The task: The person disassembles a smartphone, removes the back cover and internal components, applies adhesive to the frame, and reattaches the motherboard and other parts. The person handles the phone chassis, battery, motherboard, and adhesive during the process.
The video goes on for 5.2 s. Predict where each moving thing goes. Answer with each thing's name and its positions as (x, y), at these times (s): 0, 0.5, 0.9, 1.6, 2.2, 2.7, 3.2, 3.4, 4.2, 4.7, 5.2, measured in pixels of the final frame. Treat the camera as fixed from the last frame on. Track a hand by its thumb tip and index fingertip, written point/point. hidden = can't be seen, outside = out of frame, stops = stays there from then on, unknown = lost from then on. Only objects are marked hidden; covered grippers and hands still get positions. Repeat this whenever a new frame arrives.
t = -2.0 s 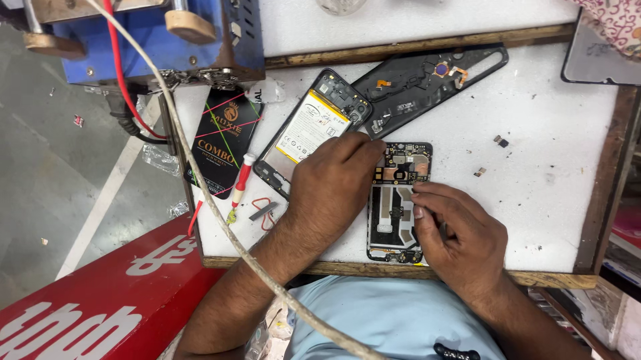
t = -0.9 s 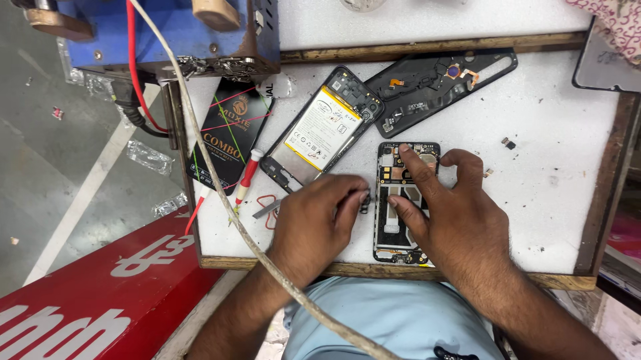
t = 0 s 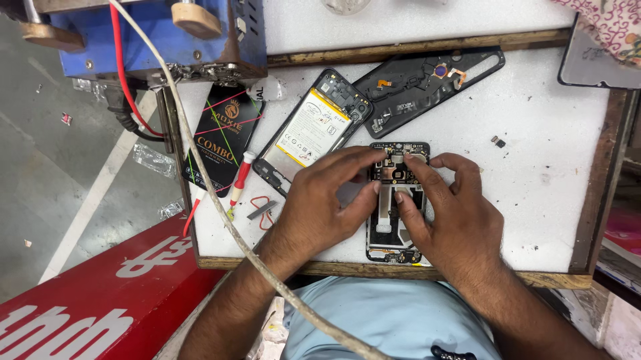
black square camera module: (386, 153) hidden hidden hidden hidden (375, 163) stops
tiny silver metal bracket: (477, 171) (477, 171) (477, 171) (477, 171) (477, 171) (477, 171) (477, 171) (477, 171) (477, 171) (480, 186) (478, 202)
left hand: (373, 185)/(376, 154) (378, 165)/(378, 142) (375, 161)/(376, 144) (377, 173)/(374, 147) (370, 174)/(371, 148) (357, 179)/(371, 148) (356, 177)/(369, 147) (358, 178)/(370, 147) (358, 190)/(360, 168) (359, 192)/(359, 174) (350, 220)/(353, 208)
right hand: (401, 197)/(413, 158) (403, 198)/(413, 159) (403, 198)/(413, 161) (401, 199)/(409, 161) (391, 197)/(389, 153) (399, 201)/(393, 159) (399, 205)/(388, 168) (401, 202)/(391, 164) (504, 181)/(510, 165) (485, 191)/(492, 185) (483, 212)/(488, 210)

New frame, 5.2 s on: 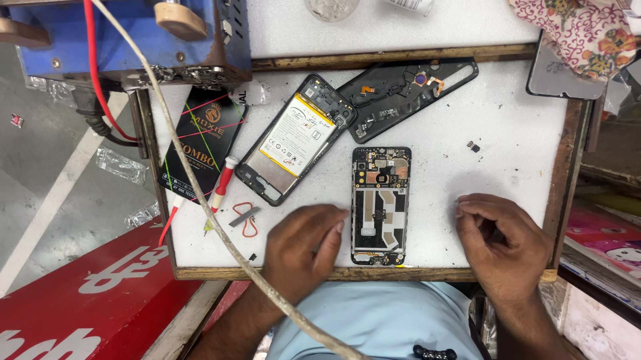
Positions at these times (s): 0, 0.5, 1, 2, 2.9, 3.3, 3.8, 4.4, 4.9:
small module with orange flex cable: (368, 90) (368, 90) (369, 133) (371, 221) (379, 208) (382, 180) (376, 177) (374, 173) (372, 173)
left hand: (338, 223)/(341, 211) (342, 164)/(342, 146) (373, 122)/(371, 112) (367, 232)/(366, 212) (361, 211)/(361, 191) (361, 191)/(358, 151) (364, 191)/(359, 154) stops
right hand: (463, 212)/(467, 210) (453, 214)/(455, 207) (469, 209)/(468, 202) (381, 235)/(385, 209) (393, 209)/(387, 201) (389, 188)/(387, 182) (382, 185)/(382, 183) (385, 204)/(383, 174) (356, 223)/(377, 174)

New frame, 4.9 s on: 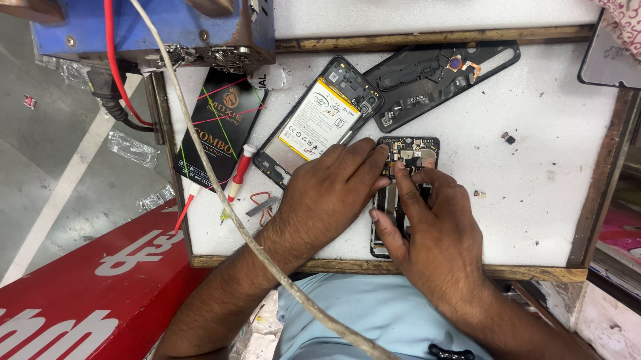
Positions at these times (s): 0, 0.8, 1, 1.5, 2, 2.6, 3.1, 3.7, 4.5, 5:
tiny silver metal bracket: (479, 194) (479, 194) (479, 194) (479, 194) (479, 194) (448, 228) (398, 240) (396, 211) (375, 180) (377, 180)
left hand: (382, 187)/(382, 149) (374, 184)/(383, 150) (378, 185)/(382, 150) (363, 180)/(383, 152) (349, 193)/(355, 173) (374, 236)/(381, 216) (393, 252)/(388, 233) (382, 233)/(398, 213) (369, 190)/(368, 179) (370, 184)/(368, 172)
right hand: (376, 217)/(400, 166) (375, 229)/(402, 168) (385, 221)/(403, 168) (393, 210)/(407, 166) (502, 203)/(511, 187) (453, 231)/(450, 227) (411, 242)/(403, 236) (405, 228)/(401, 218) (393, 188)/(392, 151) (388, 179)/(391, 149)

